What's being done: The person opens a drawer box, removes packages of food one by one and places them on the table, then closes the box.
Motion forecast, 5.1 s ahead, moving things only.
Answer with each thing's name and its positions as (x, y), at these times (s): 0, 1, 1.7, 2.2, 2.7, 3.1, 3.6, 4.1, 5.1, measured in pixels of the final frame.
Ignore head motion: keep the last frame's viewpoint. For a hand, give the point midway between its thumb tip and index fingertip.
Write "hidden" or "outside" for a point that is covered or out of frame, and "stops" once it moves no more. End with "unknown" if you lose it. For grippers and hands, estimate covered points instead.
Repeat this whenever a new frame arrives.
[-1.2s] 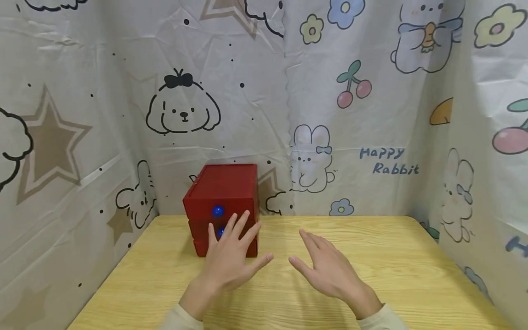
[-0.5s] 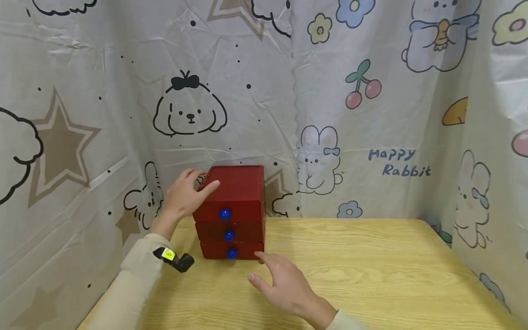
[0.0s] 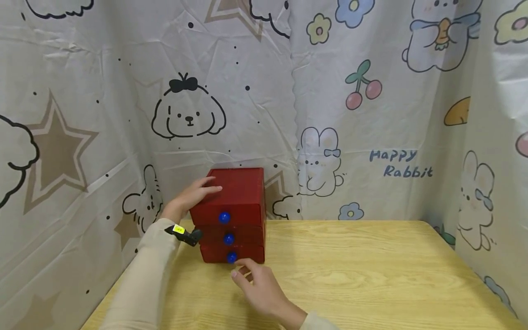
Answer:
right hand: (232, 265) (220, 215) (219, 221) (218, 226) (217, 228) (217, 231) (216, 231) (216, 231) (216, 236)

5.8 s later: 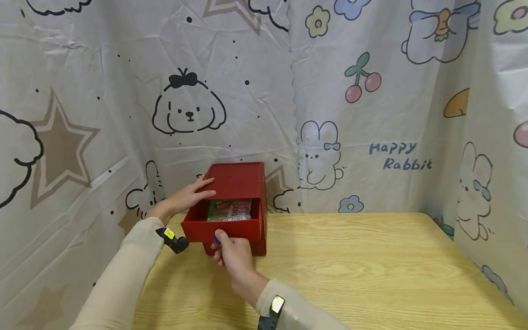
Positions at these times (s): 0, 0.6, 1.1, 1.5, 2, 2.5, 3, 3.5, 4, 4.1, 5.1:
green food packet: (229, 212) (229, 212) (229, 212) (229, 212) (229, 212) (229, 212) (229, 212) (229, 212) (229, 212) (205, 208) (204, 206)
right hand: (215, 237) (214, 241) (213, 247) (212, 249) (213, 254) (211, 233) (206, 208) (211, 214) (208, 219) (210, 221) (211, 225)

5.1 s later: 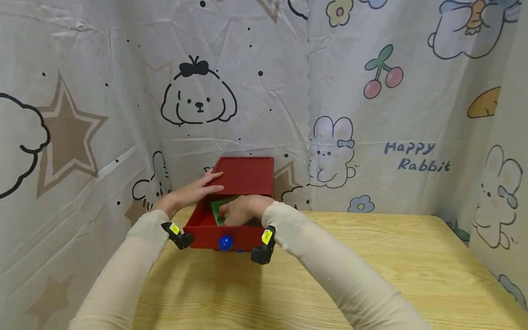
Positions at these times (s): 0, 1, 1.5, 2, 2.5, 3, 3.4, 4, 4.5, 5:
green food packet: (224, 211) (224, 211) (232, 214) (231, 214) (241, 214) hidden (261, 211) (295, 184) (323, 179) (346, 180)
right hand: (220, 221) (219, 217) (217, 212) (216, 209) (222, 206) (228, 208) (237, 201) (269, 179) (298, 174) (328, 177)

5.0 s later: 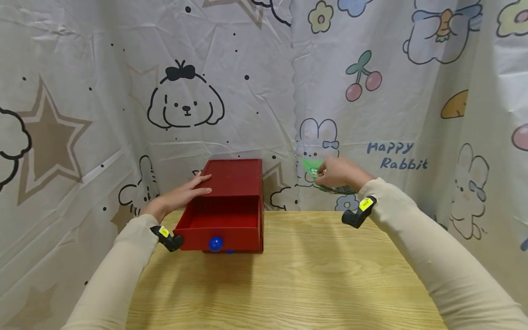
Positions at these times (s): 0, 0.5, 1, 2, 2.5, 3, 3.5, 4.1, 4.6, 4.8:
green food packet: (328, 178) (338, 190) (334, 208) (324, 228) (324, 229) (326, 229) stops
right hand: (314, 177) (328, 188) (323, 208) (313, 231) (312, 231) (312, 231) (312, 231) (314, 227) (313, 222) (314, 219)

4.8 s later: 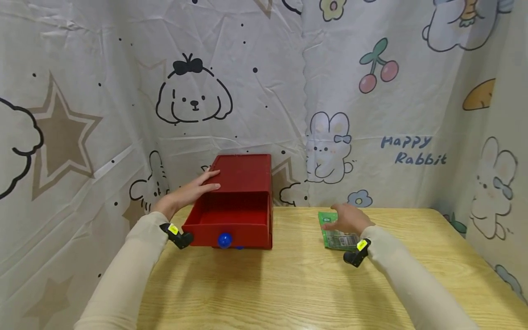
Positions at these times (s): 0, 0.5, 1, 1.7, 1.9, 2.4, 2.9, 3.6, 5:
right hand: (325, 217) (320, 211) (316, 201) (305, 188) (297, 189) (275, 205) (251, 225) (225, 245) (224, 238)

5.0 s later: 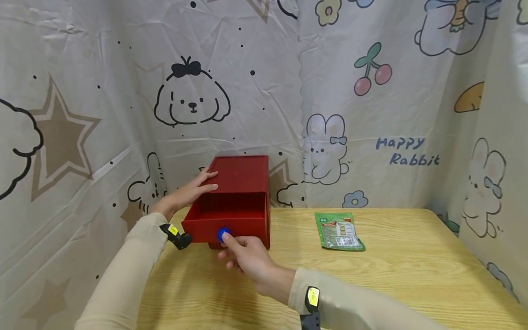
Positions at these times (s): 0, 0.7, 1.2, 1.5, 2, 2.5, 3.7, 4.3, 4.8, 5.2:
red top drawer with blue knob: (226, 220) (227, 217) (227, 216) (228, 215) (228, 213) (229, 212) (231, 206) stops
right hand: (222, 238) (223, 233) (222, 232) (223, 230) (223, 227) (224, 223) (227, 215) (228, 211) stops

